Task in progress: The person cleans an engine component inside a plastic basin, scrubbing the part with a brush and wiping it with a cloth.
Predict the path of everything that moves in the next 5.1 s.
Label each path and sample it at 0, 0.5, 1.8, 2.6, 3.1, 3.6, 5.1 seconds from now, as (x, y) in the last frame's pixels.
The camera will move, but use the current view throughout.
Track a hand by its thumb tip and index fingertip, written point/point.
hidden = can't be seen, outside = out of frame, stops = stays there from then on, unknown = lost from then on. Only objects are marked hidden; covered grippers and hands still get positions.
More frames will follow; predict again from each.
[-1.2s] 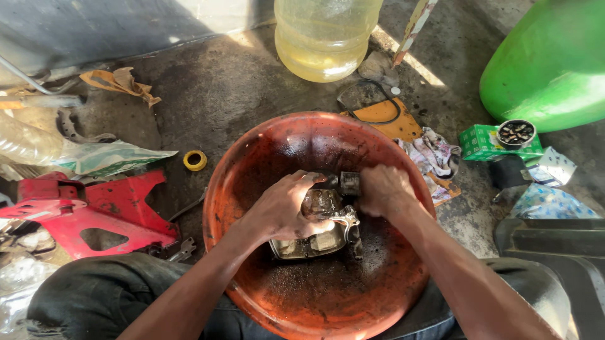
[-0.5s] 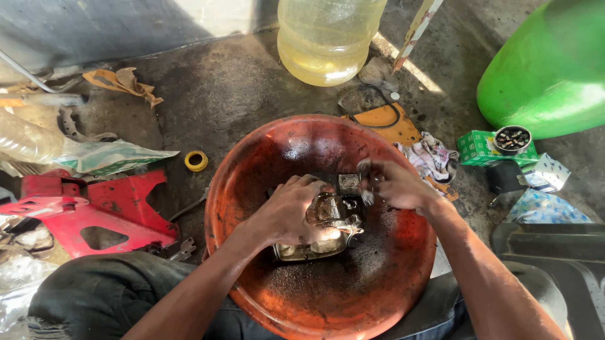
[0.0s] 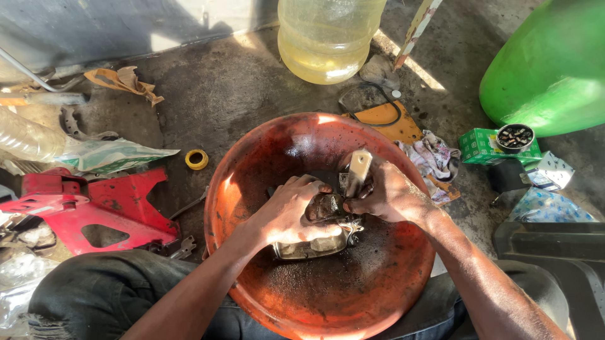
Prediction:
metal engine cylinder head: (315, 225) (314, 226) (314, 227) (314, 228) (311, 227) (311, 226) (304, 218)
wooden-handled brush: (356, 177) (355, 181) (357, 185) (364, 182) (365, 177) (367, 189) (340, 165)
left hand: (337, 236)/(326, 189) (338, 236)/(321, 185) (346, 235)/(326, 177) (337, 233)/(327, 178) (331, 233)/(319, 171) (336, 240)/(327, 181) (327, 208)/(322, 174)
right hand: (348, 209)/(347, 170) (350, 203)/(344, 189) (356, 203)/(358, 198) (355, 199)/(356, 192) (352, 195)/(350, 189) (360, 210)/(354, 201) (354, 179)/(335, 173)

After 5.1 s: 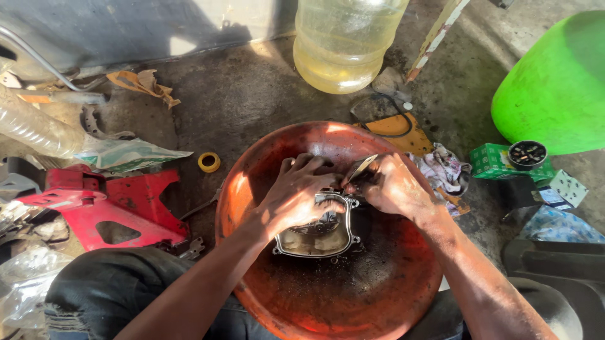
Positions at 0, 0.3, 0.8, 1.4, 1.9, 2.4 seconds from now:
wooden-handled brush: (355, 173) (366, 173) (365, 175) (372, 176) (360, 172) (376, 170)
left hand: (341, 214)/(337, 181) (343, 212)/(343, 182) (341, 203)/(340, 183) (342, 210)/(346, 189) (344, 209)/(344, 185) (343, 208)/(343, 181)
right hand: (369, 187)/(350, 180) (367, 186)/(359, 174) (360, 185)/(351, 181) (380, 191)/(365, 176) (372, 183)/(358, 178) (370, 187)/(363, 177)

